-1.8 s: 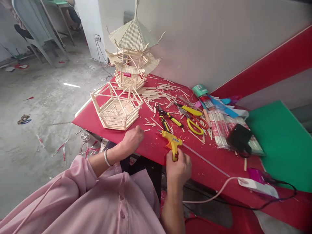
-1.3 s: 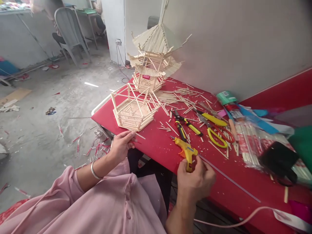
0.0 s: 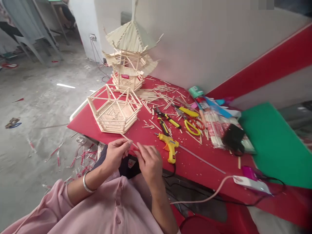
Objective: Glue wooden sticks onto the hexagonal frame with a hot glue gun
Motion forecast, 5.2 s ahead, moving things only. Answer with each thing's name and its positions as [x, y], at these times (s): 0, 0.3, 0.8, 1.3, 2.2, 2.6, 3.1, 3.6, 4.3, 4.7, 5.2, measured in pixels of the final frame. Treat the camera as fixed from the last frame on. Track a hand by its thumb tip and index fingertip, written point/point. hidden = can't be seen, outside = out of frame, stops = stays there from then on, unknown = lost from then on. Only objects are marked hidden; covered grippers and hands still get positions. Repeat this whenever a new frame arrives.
short wooden stick: [130, 141] [168, 120] hidden hidden hidden hidden hidden hidden hidden hidden hidden
long wooden stick: hidden hidden hidden hidden [151, 126] [124, 140] [128, 133] [124, 132] [125, 130] stops
left hand: [132, 140]/[130, 144] [152, 131]/[148, 126] [151, 129]/[149, 128] [148, 128]/[148, 130] [151, 141]/[151, 136] [116, 137]/[118, 143] [118, 128]/[118, 136] [119, 128]/[120, 133] [105, 128]/[103, 127] stops
right hand: [137, 151]/[137, 144] [173, 126]/[170, 129] [156, 99]/[154, 99] [155, 95]/[152, 96] [160, 128]/[155, 125] [139, 144]/[138, 142] [139, 135]/[140, 135] [128, 134]/[127, 131] stops

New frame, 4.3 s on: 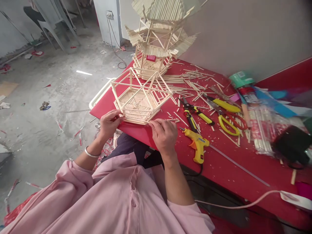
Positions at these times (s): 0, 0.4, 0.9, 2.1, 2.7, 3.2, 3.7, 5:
long wooden stick: [147, 122] [146, 121] [147, 121] [151, 139] [157, 137] [155, 138] stops
black and yellow snips: [193, 112] [193, 112] [193, 112] [193, 112] [193, 112] [193, 112] [193, 112] [191, 143]
left hand: [125, 117]/[123, 116] [126, 117]/[124, 118] [125, 117]/[124, 118] [137, 133]/[137, 128] [170, 134]/[171, 134] [170, 134]/[171, 131] [173, 137]/[171, 132] [169, 136]/[167, 129]
right hand: [151, 124]/[150, 122] [150, 123]/[149, 122] [150, 123]/[150, 122] [153, 143]/[152, 141] [222, 119]/[224, 112] [232, 119]/[246, 120] [228, 122]/[236, 125] [185, 155]/[200, 133]

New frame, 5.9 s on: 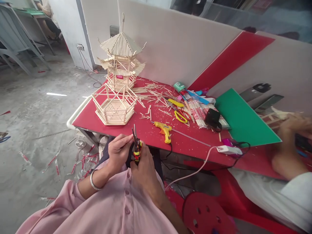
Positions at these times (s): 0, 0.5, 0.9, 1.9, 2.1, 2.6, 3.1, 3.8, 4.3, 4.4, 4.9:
long wooden stick: [127, 144] [123, 152] [119, 147] [120, 150] [120, 151] [118, 153] [128, 135] [130, 121] stops
black and yellow snips: [136, 146] [132, 157] [164, 116] [132, 154] [131, 157] [143, 146] [170, 107] [170, 112] stops
left hand: [133, 139]/[136, 136] [130, 148]/[130, 145] [125, 137]/[125, 135] [127, 144]/[126, 145] [126, 148]/[124, 149] [122, 141]/[122, 141] [115, 123]/[115, 127] [115, 117]/[115, 121] [109, 121]/[104, 117] [110, 122]/[107, 119] [109, 118]/[108, 123]
right hand: [136, 160]/[139, 140] [128, 168]/[128, 156] [161, 131]/[167, 117] [133, 167]/[133, 148] [132, 170]/[131, 151] [143, 154]/[142, 143] [164, 111]/[170, 107] [135, 120]/[134, 123] stops

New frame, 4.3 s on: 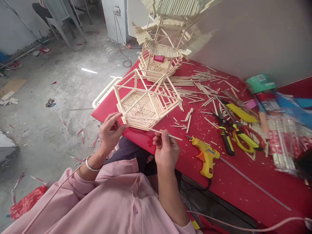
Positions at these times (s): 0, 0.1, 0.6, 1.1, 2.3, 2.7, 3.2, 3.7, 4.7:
long wooden stick: [154, 131] [154, 130] [153, 130] [153, 129] [153, 130] [153, 130] [152, 129] [152, 135] [164, 161]
left hand: [128, 124]/[123, 117] [129, 124]/[126, 120] [129, 120]/[126, 124] [131, 124]/[128, 123] [129, 122]/[129, 122] [129, 122]/[127, 123] [128, 121]/[128, 121] [125, 125]/[121, 122] [181, 146]/[179, 140]
right hand: [165, 130]/[160, 132] [166, 130]/[160, 132] [165, 129]/[160, 131] [164, 128]/[159, 131] [164, 129]/[159, 132] [163, 130]/[158, 132] [163, 129]/[157, 131] [166, 135]/[160, 135] [259, 130]/[253, 124]

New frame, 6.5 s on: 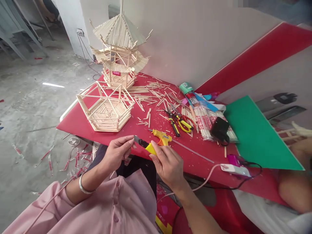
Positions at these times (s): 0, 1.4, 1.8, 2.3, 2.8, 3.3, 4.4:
long wooden stick: [122, 157] [135, 144] [134, 145] [132, 147] [129, 151] [121, 148] [114, 132]
yellow utility knife: [151, 148] [163, 129] [158, 134] [158, 136] [194, 110] [189, 122] [189, 122]
left hand: [135, 139]/[137, 138] [146, 126]/[145, 125] [146, 127]/[146, 127] [145, 128]/[145, 130] [140, 136]/[138, 137] [106, 131]/[103, 135] [85, 125]/[88, 134]
right hand: [151, 155]/[151, 139] [167, 132]/[167, 126] [160, 137]/[160, 131] [158, 140]/[158, 133] [194, 111]/[197, 112] [146, 150]/[144, 140] [130, 137]/[127, 134]

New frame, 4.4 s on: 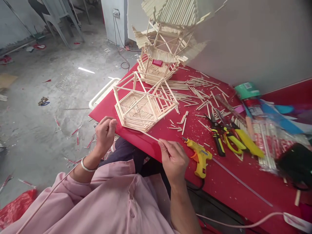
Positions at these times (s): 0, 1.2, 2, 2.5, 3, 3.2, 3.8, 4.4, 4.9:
long wooden stick: [143, 133] [150, 129] [151, 130] [150, 129] [150, 128] [150, 129] [156, 126] [163, 118] [163, 117]
left hand: [116, 119]/[116, 128] [129, 123]/[125, 122] [129, 122]/[125, 122] [127, 121]/[124, 122] [127, 122]/[124, 122] [127, 122]/[124, 121] [131, 120]/[127, 116] [135, 115]/[131, 112] [135, 114]/[131, 111]
right hand: [161, 144]/[157, 139] [159, 133]/[158, 131] [159, 133]/[159, 130] [153, 129]/[155, 127] [151, 129]/[151, 128] [151, 129]/[150, 129] [157, 126]/[156, 125] [163, 119]/[163, 117] [162, 118]/[162, 116]

